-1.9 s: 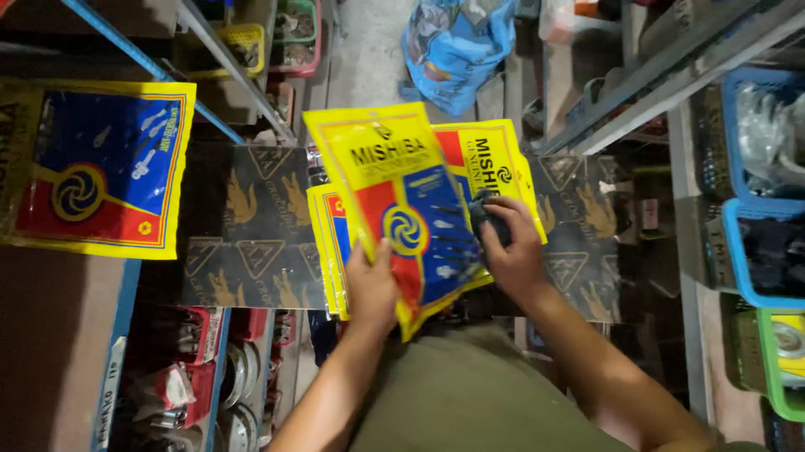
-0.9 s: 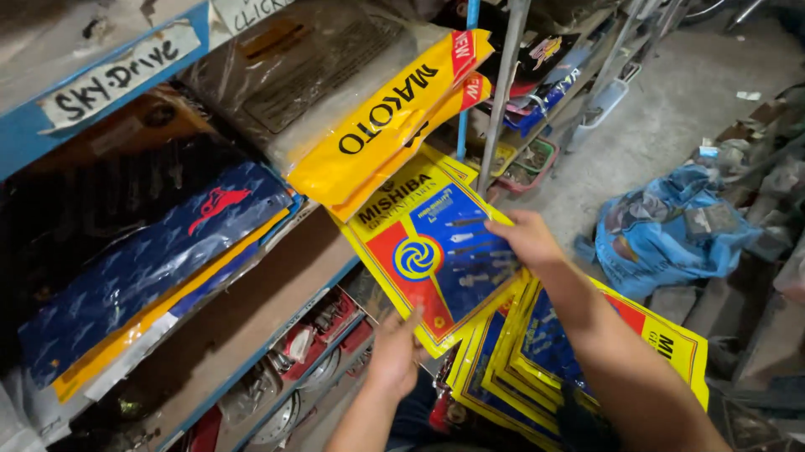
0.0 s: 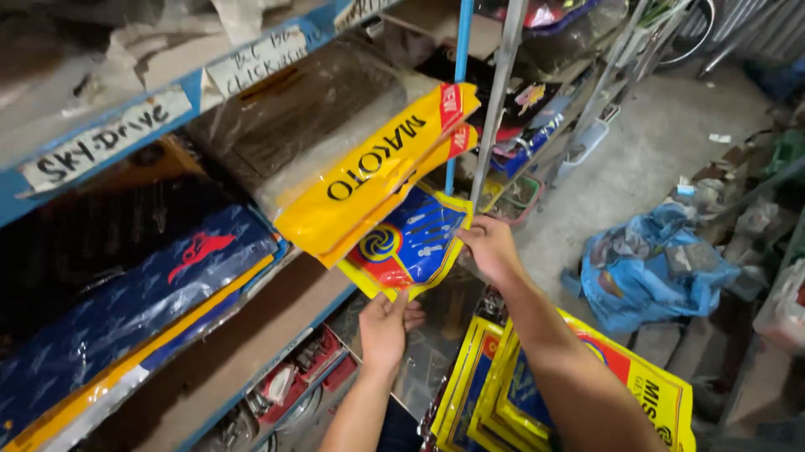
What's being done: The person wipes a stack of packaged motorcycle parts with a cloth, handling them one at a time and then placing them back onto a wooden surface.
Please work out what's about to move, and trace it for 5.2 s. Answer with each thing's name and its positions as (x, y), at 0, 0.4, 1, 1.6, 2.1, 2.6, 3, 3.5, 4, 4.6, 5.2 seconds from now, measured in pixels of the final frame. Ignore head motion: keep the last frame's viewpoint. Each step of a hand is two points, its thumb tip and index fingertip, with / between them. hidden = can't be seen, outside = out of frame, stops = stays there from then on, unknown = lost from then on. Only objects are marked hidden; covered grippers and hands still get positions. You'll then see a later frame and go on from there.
yellow Mishiba parts packet: (396, 239) (399, 241) (392, 230) (388, 203) stops
yellow Mishiba parts packet: (604, 370) (604, 370) (604, 370) (604, 370) (668, 368) (677, 390) (683, 399) (658, 397) (657, 388) (668, 384) (649, 384)
dark grey wiping cloth: hidden hidden (448, 282) outside (593, 437) (616, 397) (548, 401) (574, 341) (613, 339) (552, 377) (574, 406)
left hand: (402, 294)/(405, 294) (388, 283)/(393, 293) (378, 274)/(385, 286) (489, 337)/(464, 312) (546, 359)/(512, 331) (523, 401)/(514, 398) (543, 391)/(542, 351) (547, 407)/(533, 363) (543, 397)/(527, 353) (523, 376)/(519, 341) (547, 383)/(542, 349)
right hand: (457, 232)/(458, 228) (449, 226)/(453, 221) (446, 212)/(453, 216) (490, 288)/(488, 279) (605, 405)/(639, 388) (649, 398)/(637, 362) (535, 402)/(543, 366) (592, 332)/(600, 330) (621, 332)/(623, 333) (542, 399)/(533, 382) (575, 409)/(591, 390)

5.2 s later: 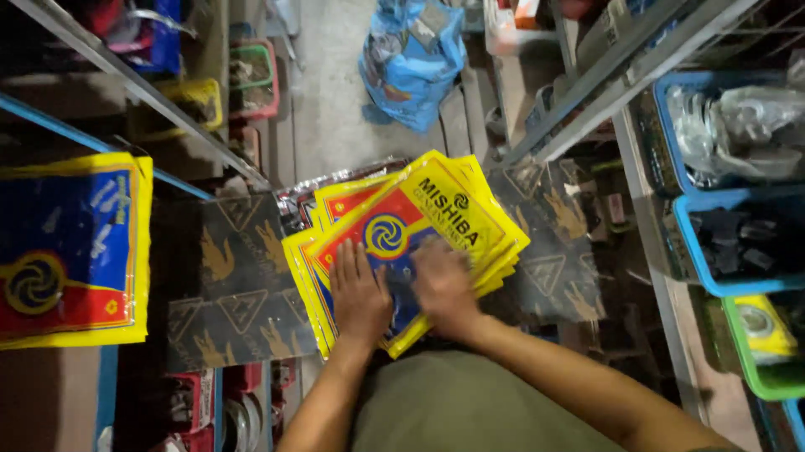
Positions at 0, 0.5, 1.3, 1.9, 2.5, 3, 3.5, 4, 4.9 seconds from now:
dark grey wiping cloth: (409, 274) (403, 293) (438, 224) (409, 261) (424, 236) (430, 229) (425, 227) (426, 202) (368, 254)
left hand: (383, 267)/(360, 244) (380, 268)/(361, 244) (377, 267)/(364, 243) (379, 271)/(365, 242) (385, 270)/(369, 242) (388, 270)/(370, 240) (390, 272)/(372, 244) (389, 277)/(363, 249) (374, 270)/(341, 247)
right hand: (414, 272)/(415, 248) (402, 301)/(386, 279) (439, 227)/(434, 202) (416, 269)/(410, 240) (426, 243)/(427, 216) (430, 236)/(431, 210) (427, 236)/(432, 208) (438, 208)/(428, 183) (377, 258)/(363, 235)

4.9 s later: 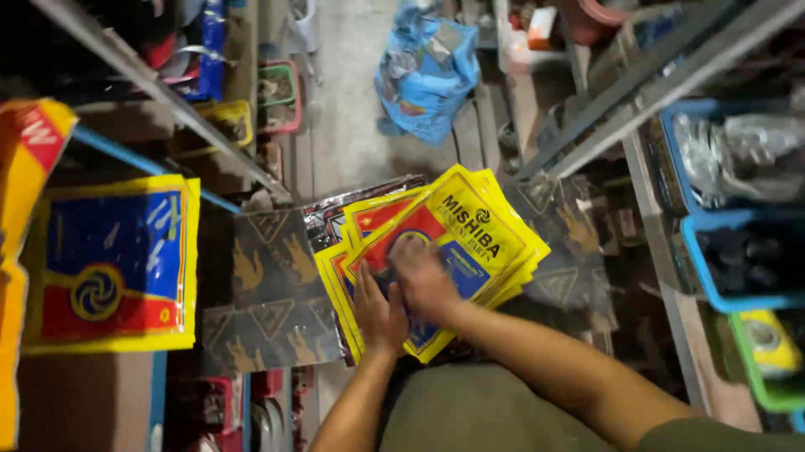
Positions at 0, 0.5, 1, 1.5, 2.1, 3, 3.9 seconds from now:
dark grey wiping cloth: (392, 270) (463, 251) (446, 224) (423, 231) (432, 244) (457, 199) (423, 255)
left hand: (397, 285)/(366, 264) (401, 281)/(370, 260) (395, 280)/(368, 265) (416, 292)/(377, 270) (409, 292)/(377, 265) (409, 294)/(382, 261) (399, 293)/(377, 258)
right hand: (400, 274)/(387, 253) (475, 251)/(476, 230) (455, 228)/(450, 206) (432, 235)/(428, 211) (439, 247)/(439, 221) (467, 200)/(475, 180) (433, 254)/(425, 236)

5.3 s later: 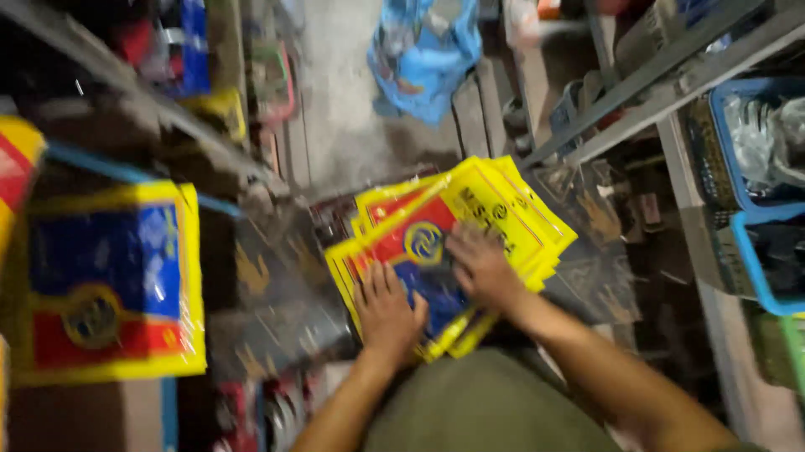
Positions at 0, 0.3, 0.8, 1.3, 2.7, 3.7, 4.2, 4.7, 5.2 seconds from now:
yellow Mishiba parts packet: (445, 257) (445, 268) (446, 264) (446, 262) (448, 260) (453, 252) (453, 262) (456, 255) (464, 253)
dark grey wiping cloth: (453, 255) (457, 215) (459, 175) (465, 213) (449, 183) (386, 273) (480, 174) (497, 246) (444, 264)
left hand: (415, 297)/(388, 264) (416, 309)/(386, 278) (432, 302)/(392, 266) (431, 306)/(390, 269) (433, 322)/(386, 278) (414, 326)/(391, 289) (426, 328)/(387, 280) (411, 331)/(392, 280) (415, 333)/(421, 276)
right hand: (455, 265)/(445, 240) (462, 222)/(465, 195) (459, 180)/(468, 162) (476, 214)/(476, 194) (460, 188)/(458, 171) (395, 287)/(385, 266) (481, 181)/(488, 168) (507, 255)/(502, 240) (445, 288)/(436, 269)

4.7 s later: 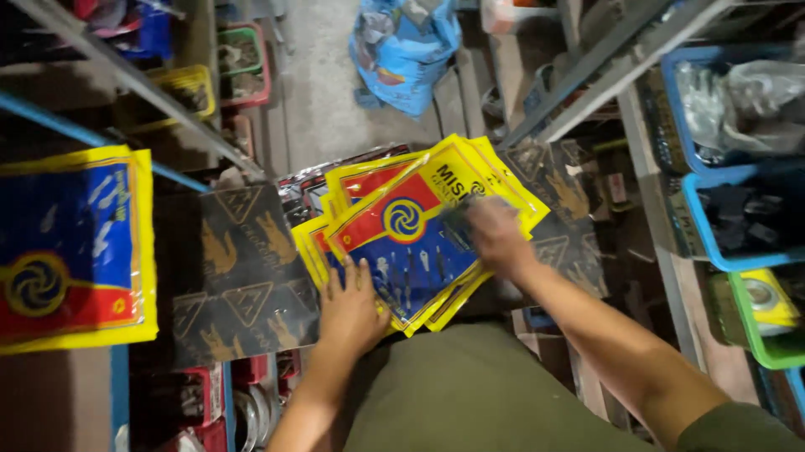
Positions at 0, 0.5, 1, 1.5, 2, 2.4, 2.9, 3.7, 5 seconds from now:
yellow Mishiba parts packet: (424, 234) (431, 231) (418, 232) (417, 233) (419, 231) (422, 236) (423, 233) (423, 234) (416, 218)
dark grey wiping cloth: (463, 221) (412, 243) (408, 249) (416, 208) (415, 208) (403, 237) (395, 243) (424, 196) (434, 214)
left hand: (383, 313)/(361, 263) (389, 315)/(391, 257) (368, 299)/(374, 240) (374, 284)/(371, 248) (377, 281)/(372, 249) (379, 289)/(373, 253) (380, 284)/(374, 266) (376, 293)/(373, 248) (391, 303)/(370, 240)
right hand: (473, 229)/(467, 214) (415, 266)/(405, 248) (417, 263)/(405, 240) (436, 211)/(440, 188) (437, 210)/(439, 187) (421, 252)/(412, 223) (413, 253)/(405, 229) (445, 193)/(451, 166) (459, 214)/(438, 196)

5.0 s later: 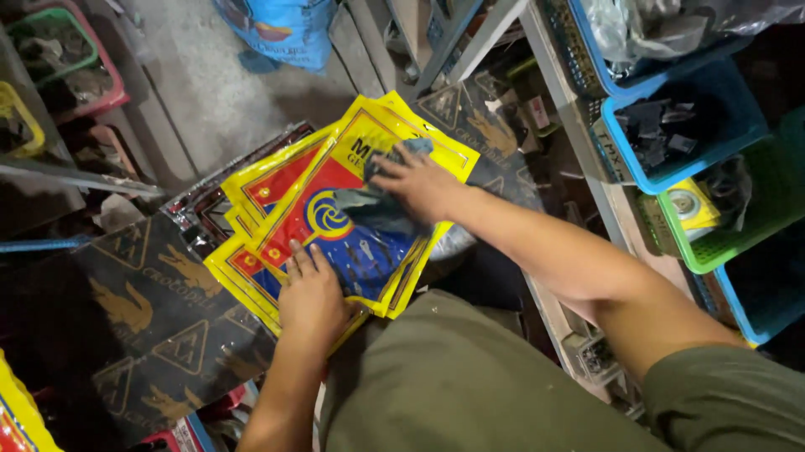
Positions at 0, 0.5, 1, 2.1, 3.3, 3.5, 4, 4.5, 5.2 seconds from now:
yellow Mishiba parts packet: (356, 211) (353, 216) (353, 216) (356, 222) (363, 218) (368, 224) (333, 250) (354, 236) (340, 235)
dark grey wiping cloth: (375, 201) (374, 184) (375, 184) (351, 187) (402, 208) (370, 276) (365, 266) (387, 150) (372, 140)
left hand: (353, 309)/(311, 248) (324, 277)/(310, 250) (319, 275)/(311, 250) (328, 276)/(312, 253) (339, 308)/(333, 261) (365, 304)/(355, 288) (232, 243)/(267, 266) (292, 264)/(265, 260) (284, 264)/(275, 264)
right hand: (401, 194)/(374, 180) (398, 186)/(387, 160) (398, 186)/(387, 163) (369, 174)/(358, 151) (420, 203)/(418, 181) (367, 305)/(360, 282) (401, 299)/(377, 247) (400, 161)/(386, 142) (370, 166)/(369, 144)

